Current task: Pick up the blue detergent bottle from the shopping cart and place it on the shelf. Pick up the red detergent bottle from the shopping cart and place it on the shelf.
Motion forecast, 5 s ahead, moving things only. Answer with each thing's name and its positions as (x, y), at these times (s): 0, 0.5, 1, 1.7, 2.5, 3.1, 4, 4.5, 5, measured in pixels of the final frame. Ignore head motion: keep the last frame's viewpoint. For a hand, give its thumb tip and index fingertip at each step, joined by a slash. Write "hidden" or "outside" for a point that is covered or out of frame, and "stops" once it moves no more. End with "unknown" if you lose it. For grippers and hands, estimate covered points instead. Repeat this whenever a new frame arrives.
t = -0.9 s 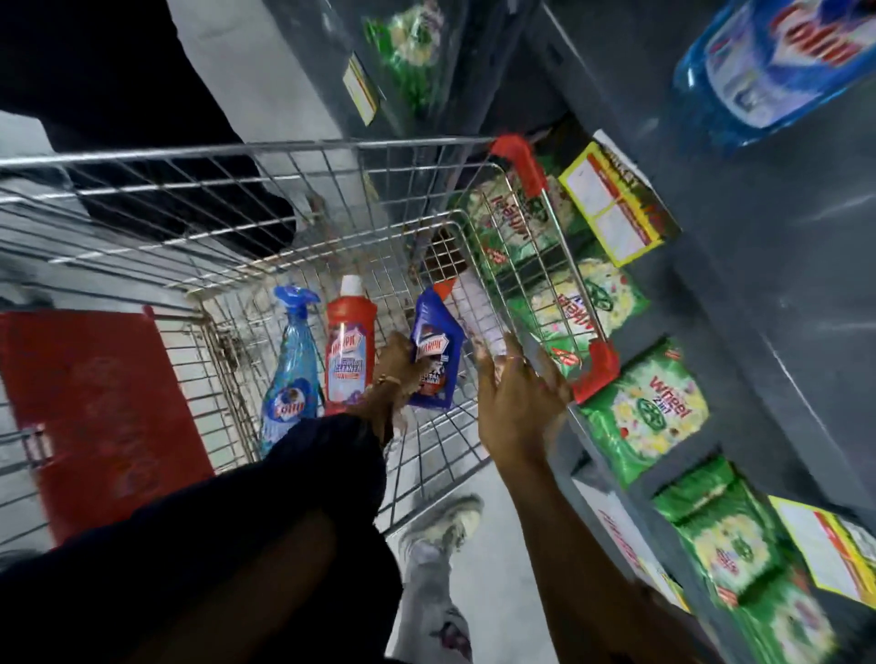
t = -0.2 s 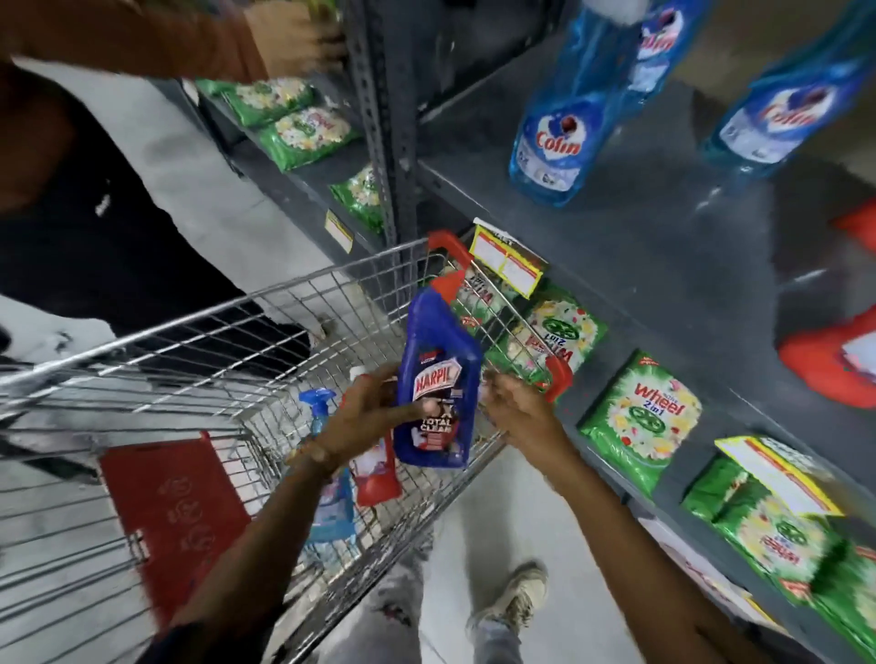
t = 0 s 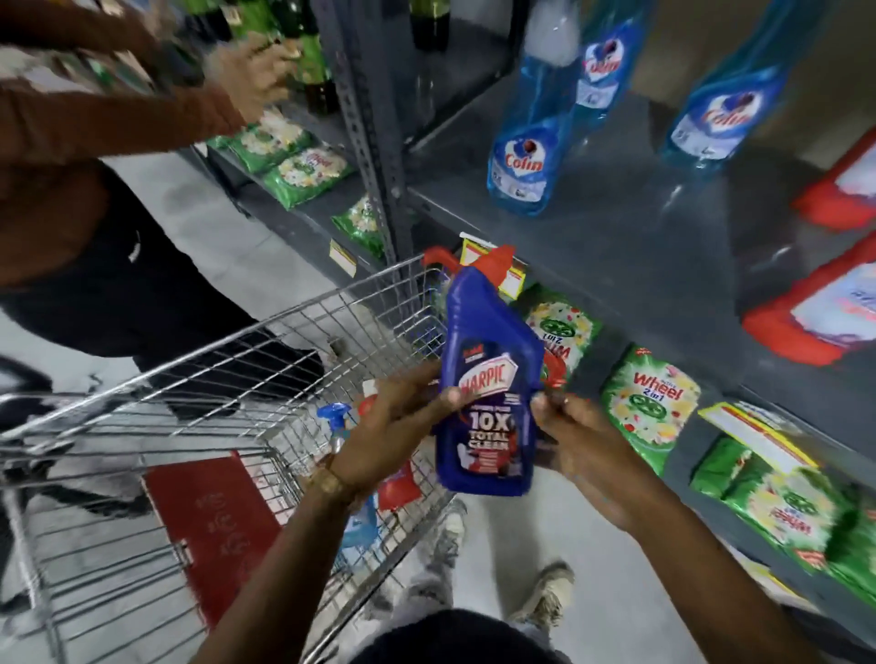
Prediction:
blue Harpic detergent bottle: (487, 386) (760, 496) outside outside hidden hidden hidden outside outside
red Harpic detergent bottle: (393, 472) (393, 472) (393, 472) (393, 472) (393, 472) (384, 437) (541, 418) (818, 507) outside
left hand: (459, 398)/(470, 377) (698, 468)/(719, 464) outside outside (426, 424)/(419, 412) (412, 462)/(378, 457) (507, 448)/(523, 432) (779, 513)/(797, 498) outside
right hand: (530, 402)/(508, 401) (827, 536)/(762, 498) outside outside (497, 430)/(491, 440) (431, 413)/(439, 415) (580, 448)/(549, 436) outside/(838, 537) outside

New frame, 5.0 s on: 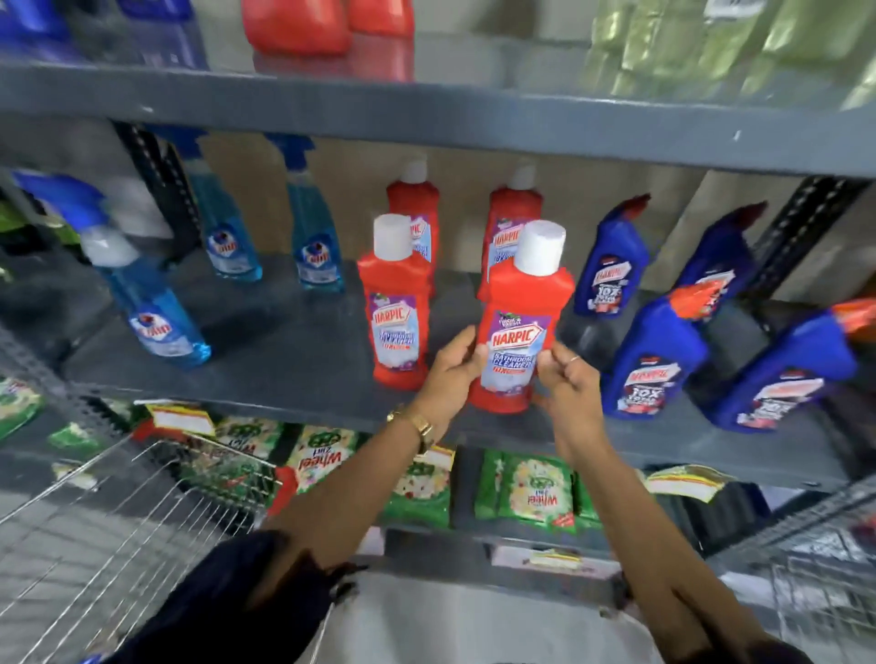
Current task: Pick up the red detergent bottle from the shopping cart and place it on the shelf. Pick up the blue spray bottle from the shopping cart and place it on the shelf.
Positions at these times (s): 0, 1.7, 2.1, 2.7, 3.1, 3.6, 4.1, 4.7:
red Harpic detergent bottle: (519, 329) hidden hidden hidden (557, 333) stops
blue Colin spray bottle: hidden outside outside (78, 572) (216, 411) (284, 305) (288, 298) (286, 296)
left hand: (492, 348)/(502, 336) outside outside (83, 649)/(80, 617) (198, 493)/(197, 450) (270, 359)/(270, 329) (286, 356)/(250, 315) (321, 357)/(252, 317)
right hand: (537, 355)/(524, 344) (109, 640)/(147, 638) (113, 634)/(145, 635) (109, 560)/(100, 566) (242, 450)/(223, 433) (300, 340)/(298, 313) (314, 347)/(323, 330) (466, 373)/(533, 363)

